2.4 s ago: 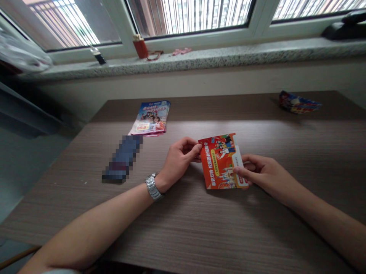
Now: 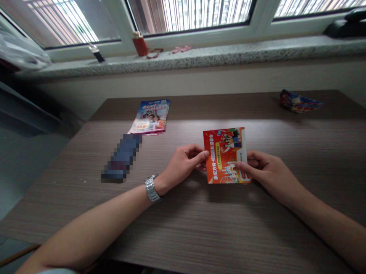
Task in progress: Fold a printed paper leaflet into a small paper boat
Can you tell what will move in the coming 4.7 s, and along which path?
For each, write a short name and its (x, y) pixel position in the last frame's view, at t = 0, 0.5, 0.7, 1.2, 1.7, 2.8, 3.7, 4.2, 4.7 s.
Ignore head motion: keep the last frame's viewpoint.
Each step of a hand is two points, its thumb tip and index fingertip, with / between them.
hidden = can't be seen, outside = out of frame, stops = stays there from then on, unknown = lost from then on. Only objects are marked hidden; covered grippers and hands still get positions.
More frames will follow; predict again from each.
red and orange printed leaflet: (226, 156) (229, 166) (229, 168) (230, 170) (230, 171) (228, 165) (224, 156) (221, 152) (218, 148)
left hand: (211, 154)/(210, 157) (214, 161)/(211, 163) (214, 162)/(211, 165) (215, 164)/(211, 166) (214, 164)/(211, 166) (212, 159)/(209, 161) (209, 154)/(205, 155) (206, 150)/(202, 153) (205, 148)/(201, 151)
right hand: (235, 164)/(234, 164) (246, 152)/(239, 156) (246, 153)/(241, 155) (246, 152)/(241, 156) (248, 149)/(242, 151) (241, 158)/(239, 161) (240, 163)/(236, 167) (238, 166)/(233, 170) (237, 165)/(230, 169)

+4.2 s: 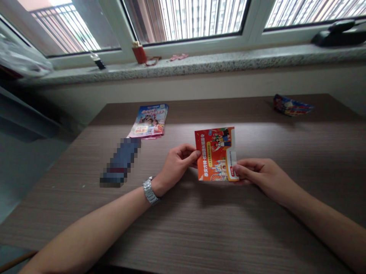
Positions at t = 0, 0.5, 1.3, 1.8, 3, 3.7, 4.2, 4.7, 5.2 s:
red and orange printed leaflet: (217, 155) (214, 151) (214, 150) (224, 176) (225, 173) (228, 170) (229, 171) (227, 165) (227, 166)
left hand: (202, 153)/(199, 156) (201, 151)/(198, 154) (201, 153)/(200, 157) (202, 158)/(207, 146) (216, 188)/(224, 170) (205, 168)/(218, 157) stops
right hand: (233, 168)/(229, 173) (232, 167)/(226, 171) (235, 160)/(232, 163) (239, 162)/(234, 164) (228, 168)/(218, 156) (224, 172)/(216, 163) (214, 163)/(218, 166) (212, 181)/(215, 181) (215, 177)/(217, 178)

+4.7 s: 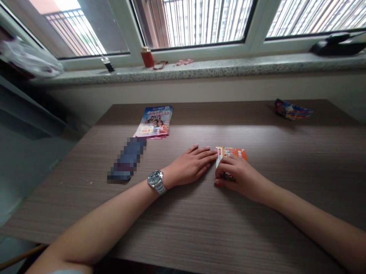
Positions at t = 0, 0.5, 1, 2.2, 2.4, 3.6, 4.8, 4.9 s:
red and orange printed leaflet: (231, 165) (231, 166) (231, 171) (234, 172) (233, 172) (224, 164) (222, 160) (222, 161)
left hand: (210, 167)/(219, 157) (210, 168)/(220, 157) (213, 194)/(222, 182) (215, 198)/(223, 182) (214, 196)/(224, 181) (213, 181)/(219, 172) (207, 168)/(208, 167) (207, 167)/(207, 166)
right hand: (216, 180)/(219, 180) (219, 176)/(221, 178) (221, 165)/(222, 167) (217, 146)/(218, 149) (222, 154)/(220, 155) (232, 179)/(224, 167) (236, 170)/(231, 168) (236, 169)/(230, 166)

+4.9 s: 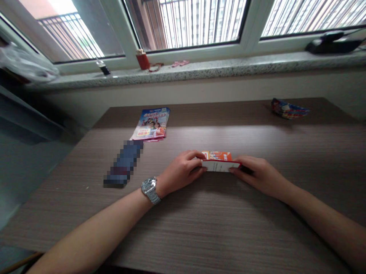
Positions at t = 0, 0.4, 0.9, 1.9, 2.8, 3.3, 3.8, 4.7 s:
left hand: (205, 170)/(205, 168) (206, 168)/(210, 159) (205, 167)/(208, 153) (209, 167)/(211, 157) (209, 164)/(207, 158) (209, 164)/(207, 158) (209, 164)/(207, 159) (207, 161)/(208, 161)
right hand: (233, 171)/(228, 168) (231, 168)/(225, 156) (231, 166)/(223, 157) (230, 166)/(227, 158) stops

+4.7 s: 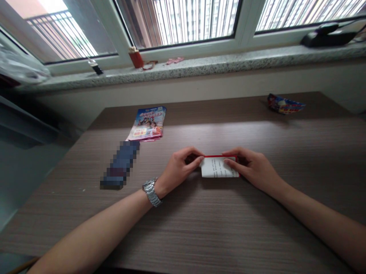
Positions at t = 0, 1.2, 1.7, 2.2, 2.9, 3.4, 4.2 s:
left hand: (204, 159)/(205, 159) (201, 160)/(202, 162) (201, 160)/(203, 160) (201, 160)/(201, 162) (203, 167)/(212, 164) (199, 170)/(214, 166) (200, 173)/(215, 166)
right hand: (226, 161)/(223, 158) (221, 163)/(221, 160) (222, 163)/(222, 161) (222, 163)/(223, 162) (221, 163)/(223, 162) (222, 163)/(222, 161) (228, 188)/(214, 177)

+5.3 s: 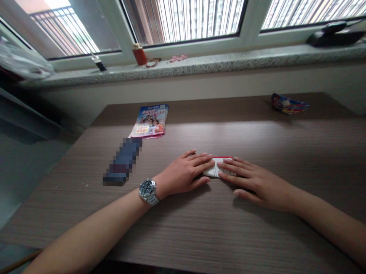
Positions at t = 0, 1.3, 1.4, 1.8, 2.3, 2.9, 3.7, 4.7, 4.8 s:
red and orange printed leaflet: (218, 167) (218, 167) (218, 167) (218, 168) (217, 162) stops
left hand: (209, 180)/(217, 164) (205, 173)/(199, 173) (205, 173)/(200, 169) (207, 178)/(215, 173) (208, 177)/(216, 168) (209, 188)/(216, 167) (210, 190)/(218, 169) (215, 193)/(223, 174) (215, 192)/(223, 174)

